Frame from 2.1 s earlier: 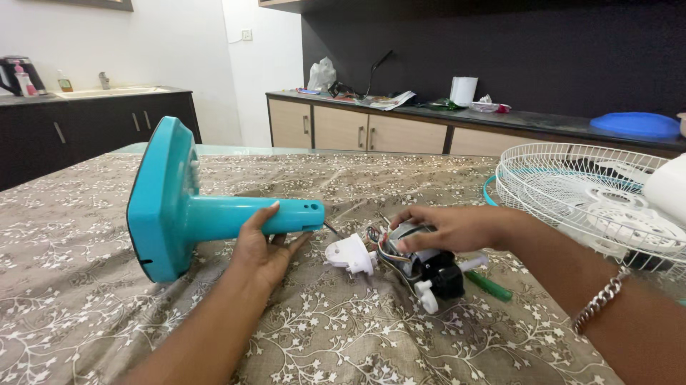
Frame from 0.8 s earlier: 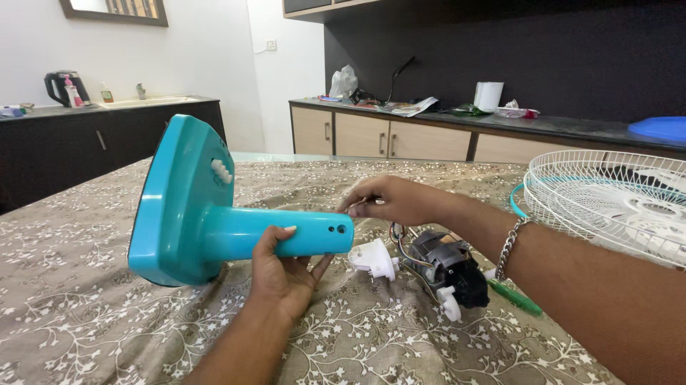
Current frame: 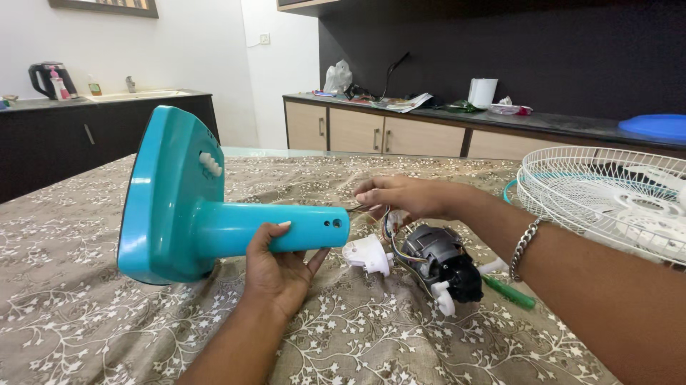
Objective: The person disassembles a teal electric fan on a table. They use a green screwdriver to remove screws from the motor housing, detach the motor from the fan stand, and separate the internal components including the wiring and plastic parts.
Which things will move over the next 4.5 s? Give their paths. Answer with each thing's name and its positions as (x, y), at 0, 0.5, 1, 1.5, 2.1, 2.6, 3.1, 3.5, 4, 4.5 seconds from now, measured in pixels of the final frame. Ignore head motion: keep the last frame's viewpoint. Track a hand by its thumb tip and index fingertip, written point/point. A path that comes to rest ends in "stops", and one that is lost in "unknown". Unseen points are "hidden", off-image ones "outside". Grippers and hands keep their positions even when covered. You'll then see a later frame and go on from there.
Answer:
fan motor with wires and white bracket: (439, 258) (439, 258) (439, 258) (439, 258) (439, 258) (439, 258) (439, 258) (439, 258) (452, 274) (462, 278)
left hand: (285, 226)/(289, 218) (286, 226)/(292, 218) (285, 225)/(289, 216) (283, 223)/(288, 221) (279, 225)/(284, 221) (284, 224)/(287, 222) (296, 228)/(298, 228) (298, 231)/(303, 233) (294, 226)/(296, 225) (287, 220)/(296, 221)
right hand: (363, 200)/(358, 196) (352, 199)/(343, 198) (350, 241)/(353, 204) (354, 223)/(353, 200) (370, 229)/(360, 211) (362, 247)/(370, 235) (353, 224)/(355, 225) (379, 194)/(390, 187) (414, 237)/(423, 227) (424, 239)/(428, 223)

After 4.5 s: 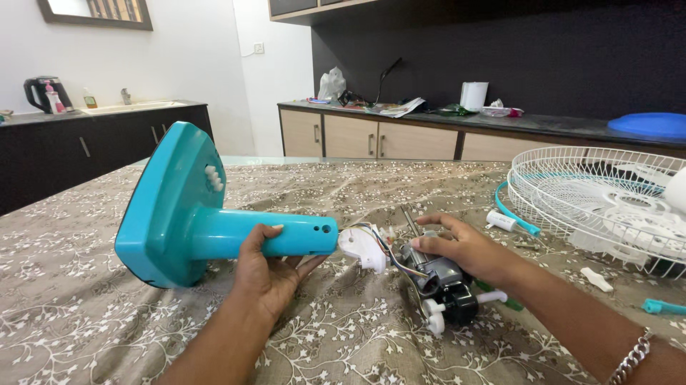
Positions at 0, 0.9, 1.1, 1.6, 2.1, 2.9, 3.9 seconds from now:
teal fan stand with base: (195, 229) (215, 227) (213, 227) (202, 233) (197, 233) (192, 224) (223, 218)
fan motor with wires and white bracket: (439, 277) (441, 274) (439, 274) (435, 262) (434, 264) (434, 265) (432, 258)
left hand: (277, 227)/(286, 228) (298, 230)/(304, 231) (300, 219)/(307, 225) (292, 216)/(307, 212) (298, 221)/(307, 212) (279, 209)/(280, 211) (301, 240)/(294, 241)
right hand: (412, 241)/(417, 225) (413, 234)/(425, 228) (415, 236)/(431, 227) (409, 231)/(433, 213) (410, 237)/(431, 216) (416, 228)/(428, 224) (400, 246)/(410, 225)

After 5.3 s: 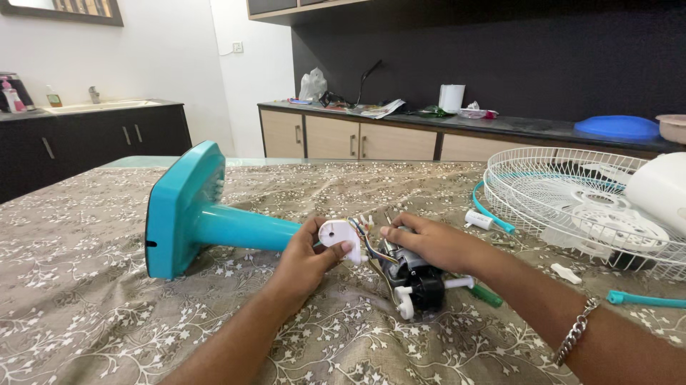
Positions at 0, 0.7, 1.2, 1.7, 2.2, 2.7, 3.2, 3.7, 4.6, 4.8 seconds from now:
teal fan stand with base: (200, 224) (200, 224) (200, 224) (200, 224) (200, 224) (200, 224) (200, 224) (200, 224) (197, 214) (179, 213)
fan motor with wires and white bracket: (414, 268) (411, 264) (407, 260) (412, 272) (409, 260) (410, 266) (411, 265) (413, 263) (406, 257) (404, 238)
left hand: (349, 246)/(341, 232) (349, 251)/(352, 213) (358, 268)/(355, 217) (362, 269)/(356, 218) (361, 271)/(362, 230) (372, 264)/(356, 250) (363, 254)/(365, 259) (369, 257)/(366, 251) (270, 208)/(252, 222) (252, 204)/(236, 212)
right hand: (386, 232)/(392, 234) (384, 228)/(387, 229) (395, 260)/(398, 222) (396, 233)/(397, 226) (402, 223)/(399, 225) (393, 225)/(392, 227) (393, 224)/(391, 225) (388, 242)/(400, 229) (384, 259)/(402, 223) (382, 246)/(402, 212)

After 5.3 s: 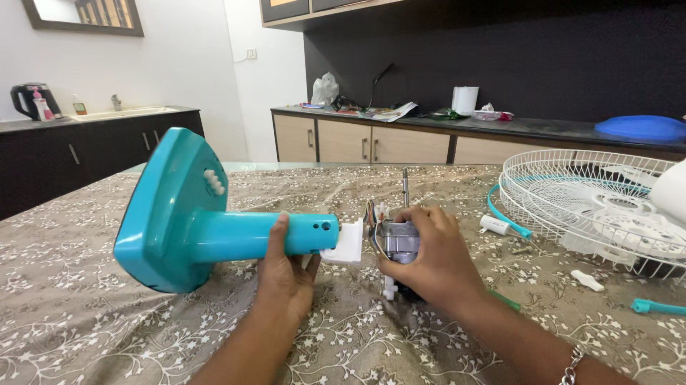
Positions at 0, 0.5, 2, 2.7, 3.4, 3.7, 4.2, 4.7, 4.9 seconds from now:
teal fan stand with base: (197, 232) (200, 233) (195, 231) (198, 236) (200, 238) (211, 232) (216, 240) (212, 233) (204, 233)
fan motor with wires and white bracket: (402, 248) (402, 251) (416, 262) (416, 262) (413, 258) (417, 252) (421, 256) stops
left hand: (285, 219)/(284, 221) (287, 227)/(314, 223) (287, 229)/(306, 206) (309, 235)/(307, 209) (313, 237)/(307, 210) (321, 239)/(323, 214) (334, 239)/(333, 220) (329, 234)/(332, 223) (321, 232)/(330, 222)
right hand: (383, 266)/(399, 220) (375, 265)/(402, 221) (340, 204)/(342, 208) (329, 206)/(328, 203) (396, 240)/(416, 225) (397, 240)/(414, 207) (402, 240)/(424, 211) (404, 238)/(427, 210) (402, 241)/(430, 213)

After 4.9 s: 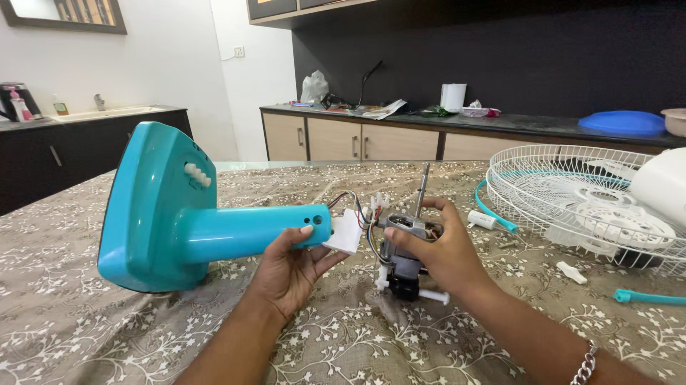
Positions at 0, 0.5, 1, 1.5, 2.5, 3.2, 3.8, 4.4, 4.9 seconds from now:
teal fan stand with base: (183, 231) (194, 223) (196, 231) (199, 235) (202, 232) (202, 231) (197, 228) (203, 229) (202, 225)
white plastic wing knob: (571, 273) (571, 273) (571, 273) (571, 273) (501, 189) (339, 216) (327, 228) (327, 232) (330, 236)
left hand: (309, 228)/(318, 218) (325, 233)/(335, 224) (329, 233)/(337, 224) (326, 238)/(335, 231) (329, 240)/(337, 227) (334, 243)/(342, 230) (331, 249)/(333, 221) (328, 246)/(337, 228) (330, 245)/(338, 229)
right hand: (392, 235)/(420, 207) (393, 234)/(424, 206) (400, 221)/(423, 203) (462, 190)/(444, 197) (510, 204)/(497, 184) (340, 223)/(336, 201) (331, 238)/(354, 229) (340, 240)/(338, 218) (347, 245)/(319, 221)

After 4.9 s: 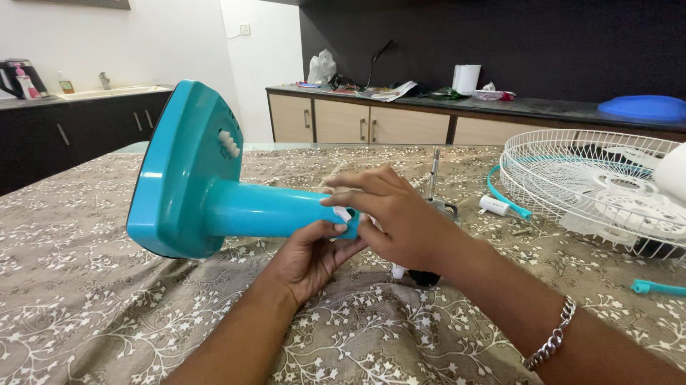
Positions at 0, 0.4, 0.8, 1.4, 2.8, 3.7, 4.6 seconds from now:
left hand: (339, 225)/(348, 210) (335, 227)/(343, 209) (335, 222)/(348, 209) (337, 222)/(348, 212) (338, 226)/(350, 216) (338, 230)/(347, 216) (342, 225)/(358, 221)
right hand: (357, 224)/(329, 199) (334, 221)/(336, 194) (329, 232)/(346, 203) (344, 225)/(340, 204) (335, 223)/(335, 196) (345, 242)/(329, 222) (339, 231)/(356, 205)

